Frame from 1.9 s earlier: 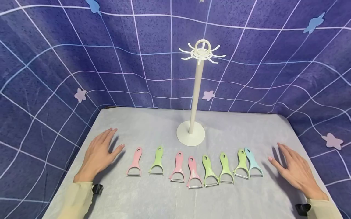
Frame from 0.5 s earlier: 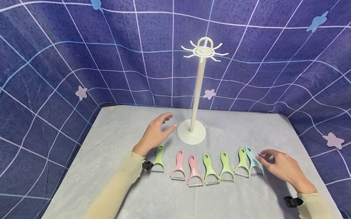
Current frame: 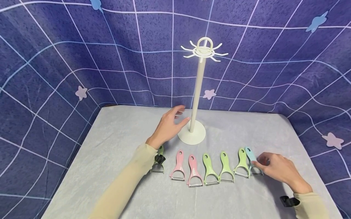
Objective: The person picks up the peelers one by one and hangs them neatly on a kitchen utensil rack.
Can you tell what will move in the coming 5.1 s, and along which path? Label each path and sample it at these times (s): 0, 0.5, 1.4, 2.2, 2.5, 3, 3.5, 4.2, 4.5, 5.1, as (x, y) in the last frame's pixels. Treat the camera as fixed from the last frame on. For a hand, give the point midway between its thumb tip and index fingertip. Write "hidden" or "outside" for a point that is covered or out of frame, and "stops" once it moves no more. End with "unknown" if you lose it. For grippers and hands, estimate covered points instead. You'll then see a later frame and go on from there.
light blue peeler: (252, 161) (253, 160) (253, 159) (254, 155) (254, 151) (250, 139) (243, 125) (236, 109) (234, 102) (230, 88)
left hand: (184, 112) (192, 107) stops
right hand: (250, 162) (248, 163) (248, 162) (251, 159) (250, 153) (245, 141) (238, 128) (232, 113) (228, 107) (225, 93)

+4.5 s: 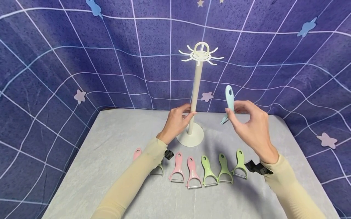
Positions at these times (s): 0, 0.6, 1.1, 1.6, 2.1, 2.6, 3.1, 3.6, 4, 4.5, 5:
light blue peeler: (230, 104) (226, 90) (220, 82) (214, 79) (212, 80) (211, 81) stops
right hand: (225, 108) (221, 95) (215, 86) (209, 83) (207, 85) (206, 86) (210, 90) (220, 110) (227, 128) (230, 143) (237, 151)

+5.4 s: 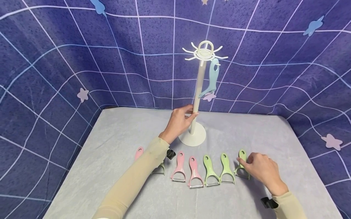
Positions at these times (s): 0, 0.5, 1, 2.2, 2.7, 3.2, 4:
green peeler: (242, 164) (243, 164) (243, 163) (243, 162) (244, 158) (246, 148) (246, 134)
right hand: (238, 162) (238, 167) (240, 167) (240, 166) (241, 162) (241, 152) (241, 136)

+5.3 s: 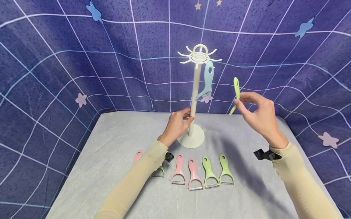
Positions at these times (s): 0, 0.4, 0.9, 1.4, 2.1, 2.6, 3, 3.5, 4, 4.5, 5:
green peeler: (237, 96) (235, 86) (228, 77) (222, 75) (219, 77) (215, 77) stops
right hand: (233, 99) (230, 89) (223, 81) (217, 78) (214, 81) (213, 81) (215, 83) (217, 96) (219, 114) (220, 139) (220, 154)

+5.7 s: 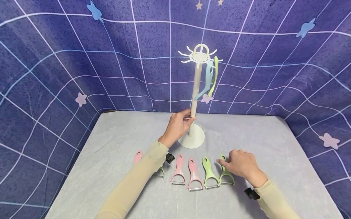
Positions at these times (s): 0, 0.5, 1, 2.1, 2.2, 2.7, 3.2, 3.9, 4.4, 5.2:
green peeler: (225, 170) (225, 170) (225, 169) (227, 169) (227, 169) (229, 167) (229, 163) (232, 152) (235, 138) (234, 114)
right hand: (221, 164) (221, 166) (221, 168) (224, 171) (224, 171) (225, 170) (226, 166) (229, 155) (230, 139) (229, 115)

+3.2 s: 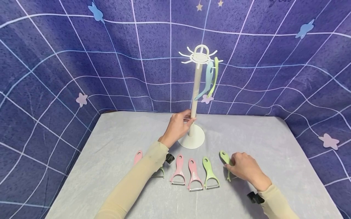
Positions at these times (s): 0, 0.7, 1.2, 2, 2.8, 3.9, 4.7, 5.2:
green peeler: (229, 164) (232, 152) (235, 138) (234, 114) (233, 86) (221, 65) (219, 69) (218, 71)
right hand: (226, 167) (229, 155) (230, 140) (229, 116) (228, 87) (215, 66) (212, 69) (212, 71)

